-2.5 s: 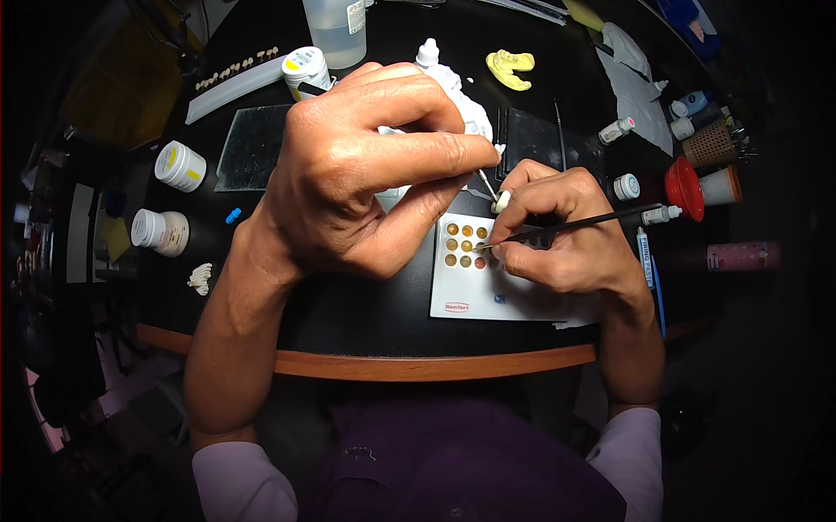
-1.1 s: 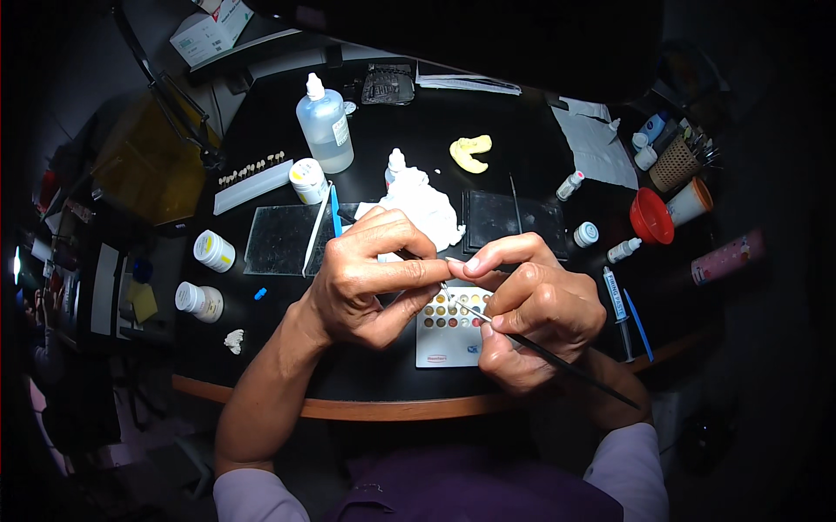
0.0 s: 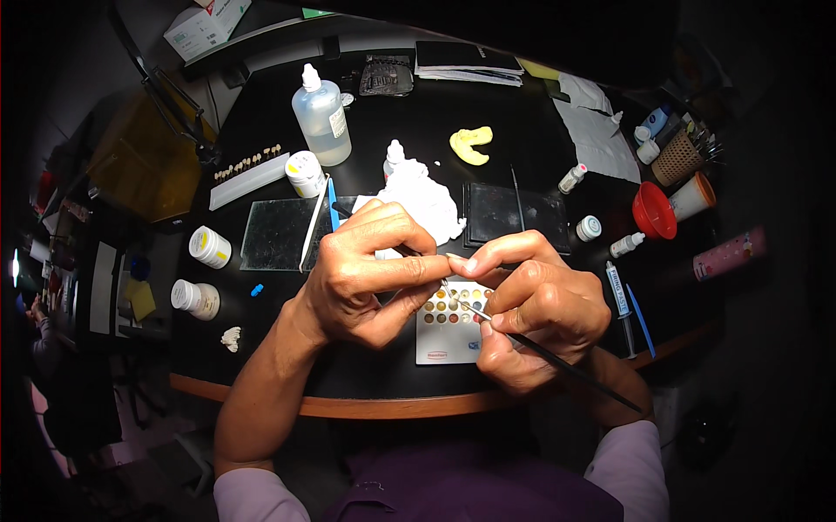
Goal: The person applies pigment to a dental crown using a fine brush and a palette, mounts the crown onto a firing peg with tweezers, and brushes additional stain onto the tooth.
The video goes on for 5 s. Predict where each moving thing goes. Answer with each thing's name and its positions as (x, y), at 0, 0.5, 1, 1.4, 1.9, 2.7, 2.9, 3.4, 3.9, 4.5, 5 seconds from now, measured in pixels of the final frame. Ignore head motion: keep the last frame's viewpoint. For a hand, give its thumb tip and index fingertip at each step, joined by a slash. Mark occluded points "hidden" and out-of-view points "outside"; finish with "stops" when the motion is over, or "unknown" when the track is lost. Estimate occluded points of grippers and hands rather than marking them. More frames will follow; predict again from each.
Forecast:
fine black-handled brush: (549, 355) (550, 354) (552, 355) (551, 358) (550, 357) (576, 298) (607, 224) (546, 239) stops
small white dental crown: (453, 296) (453, 295) (453, 295) (454, 296) (452, 296) (452, 280) (452, 286) (452, 301) (452, 317) (304, 450) (243, 391)
curved metal tweezers: (444, 284) (445, 284) (445, 284) (444, 285) (443, 285) (440, 270) (439, 276) (435, 295) (430, 315) (290, 450) (235, 403)
left hand: (422, 285)/(449, 266) (420, 288)/(454, 263) (419, 287)/(453, 263) (417, 287)/(454, 265) (420, 286)/(454, 266) (413, 267)/(442, 249) (404, 220)/(422, 206) (408, 208)/(425, 192) (420, 317)/(440, 295) (300, 438)/(291, 425) (238, 399)/(233, 383)
right hand: (484, 313)/(508, 322) (485, 315)/(508, 320) (485, 316)/(509, 321) (484, 318)/(510, 325) (482, 316)/(509, 323) (532, 260)/(554, 262) (566, 185)/(567, 183) (544, 200)/(541, 201) (549, 207)/(534, 195) (576, 243)/(559, 231) (511, 315)/(490, 308)

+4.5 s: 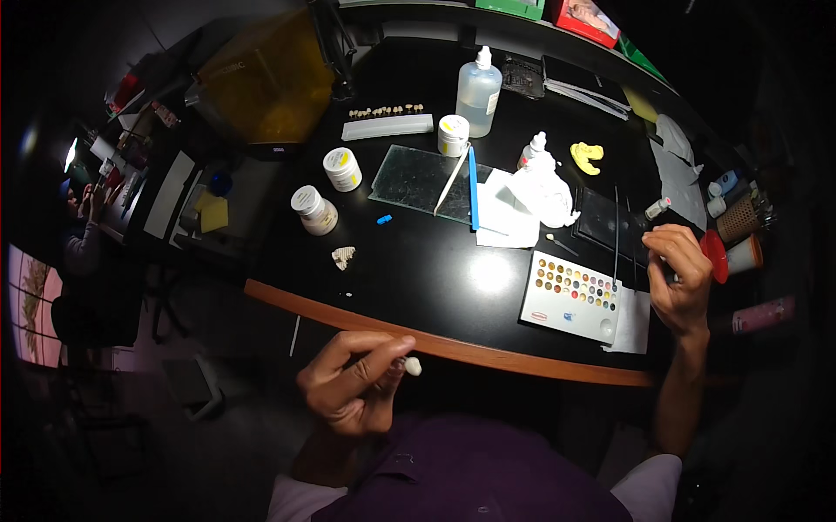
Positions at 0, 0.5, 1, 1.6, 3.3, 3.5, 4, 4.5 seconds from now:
small white dental crown: (413, 367) (335, 308) (295, 280) (331, 232) (440, 272) (441, 272) (425, 270) (418, 279)
curved metal tweezers: (397, 364) (321, 318) (279, 304) (312, 252) (417, 280) (418, 280) (396, 283) (398, 287)
small honeycomb firing tray with peg: (342, 257) (342, 257) (342, 257) (342, 257) (427, 295) stops
firing paste syringe: (677, 320) (677, 320) (677, 320) (695, 324) (486, 323) (486, 322) (484, 306) (486, 309)
left hand: (412, 354)/(412, 337) (325, 315)/(327, 297) (293, 293)/(294, 274) (345, 268)/(326, 238) (432, 307)/(419, 273) (433, 307)/(420, 273) (435, 315)/(414, 270) (393, 292)/(400, 261)
right hand: (659, 253)/(651, 238) (606, 293)/(597, 279) (702, 317)/(703, 312) (690, 337)/(696, 329) (505, 338)/(512, 320) (506, 337)/(510, 319) (495, 325)/(503, 306) (507, 328)/(516, 309)

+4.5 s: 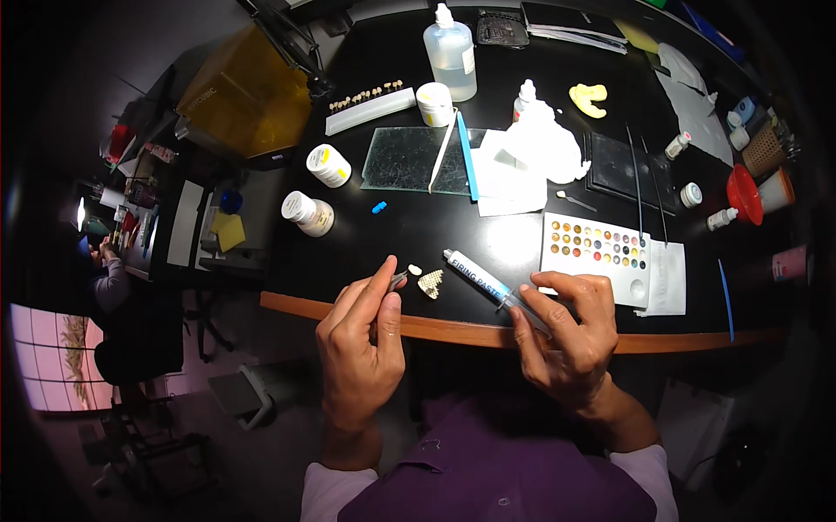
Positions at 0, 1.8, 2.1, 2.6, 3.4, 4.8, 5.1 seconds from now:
fine black-handled brush: (657, 193) (657, 193) (731, 263) (694, 304) (698, 304) (616, 337) (613, 337)
small white dental crown: (414, 270) (406, 274) (426, 288) (434, 284) (438, 287) (522, 279) (520, 279)
curved metal tweezers: (395, 282) (388, 285) (411, 294) (420, 288) (422, 290) (509, 264) (510, 264)
firing paste syringe: (494, 290) (514, 295) stops
left hand: (390, 289)/(393, 254) (402, 281)/(405, 247) (421, 290)/(423, 255) (424, 287)/(432, 251) (430, 288)/(435, 253) (512, 274)/(534, 256) (512, 274)/(534, 255)
right hand: (521, 306)/(526, 286) (681, 173)/(675, 172) (687, 260)/(704, 249) (664, 285)/(663, 291) (669, 287)/(668, 293) (569, 303)/(589, 306) (564, 304)/(583, 307)

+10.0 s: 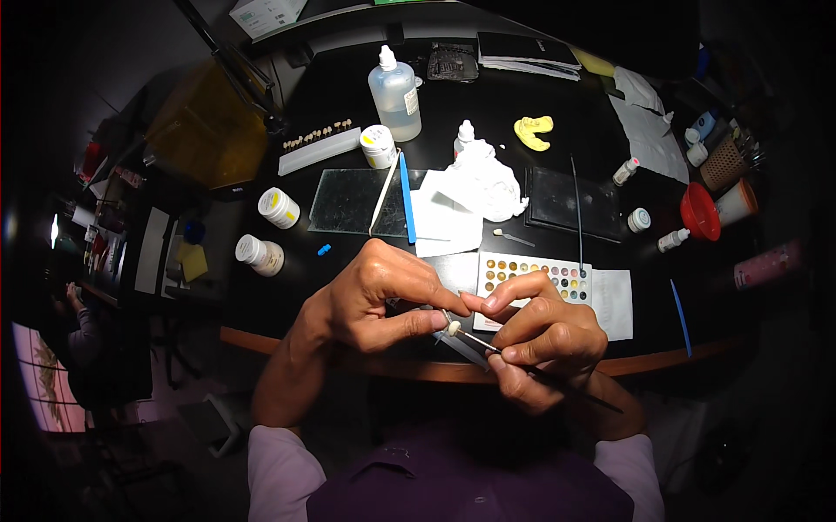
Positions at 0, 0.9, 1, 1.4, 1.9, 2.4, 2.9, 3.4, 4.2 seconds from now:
fine black-handled brush: (542, 375) (614, 317) stops
small white dental crown: (453, 328) (368, 332) (364, 348) (406, 398) (439, 334) (404, 350) (391, 345) stops
curved metal tweezers: (441, 313) (354, 349) (366, 366) (421, 411) (454, 381) (437, 372) (428, 363) stops
small honeycomb firing tray with peg: hidden (366, 326) (366, 326) (366, 326) (367, 320) (397, 362) (397, 367) (395, 366) (391, 367)
left hand: (439, 320)/(461, 306) (360, 358)/(372, 318) (364, 371)/(384, 339) (414, 404)/(412, 359) (361, 327)/(370, 280) (406, 367)/(392, 341) (408, 376)/(396, 347) (407, 375)/(392, 346) (402, 372)/(388, 349)
right hand: (491, 354)/(508, 353) (627, 314)/(614, 296) (567, 358)/(560, 342) (419, 420)/(412, 407) (465, 379)/(440, 390) (441, 385)/(431, 371) (433, 375)/(427, 362) stops

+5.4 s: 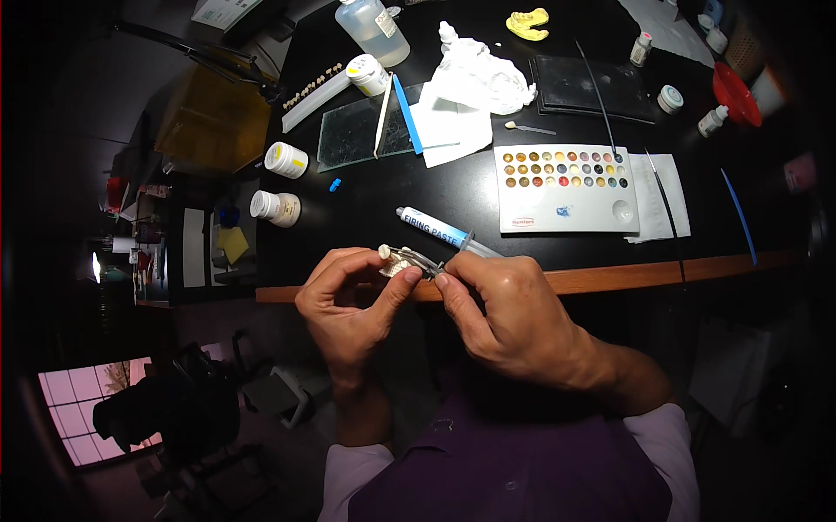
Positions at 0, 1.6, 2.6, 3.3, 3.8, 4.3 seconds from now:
small white dental crown: (384, 251) (386, 256) (429, 203) (426, 212) (425, 219) (394, 251)
curved metal tweezers: (425, 264) (424, 265) (478, 246) (456, 231) (456, 236) (426, 258)
small honeycomb firing tray with peg: (396, 266) (398, 270) (408, 249) (407, 250) (404, 251) (386, 269)
left hand: (415, 267)/(389, 252) (418, 270)/(391, 254) (434, 240)/(396, 228) (434, 242)/(401, 232) (433, 245)/(402, 229) (418, 267)/(384, 250)
right hand: (440, 276)/(452, 289) (434, 276)/(460, 293) (473, 231)/(478, 288) (466, 236)/(476, 277) (464, 243)/(475, 280) (435, 266)/(461, 290)

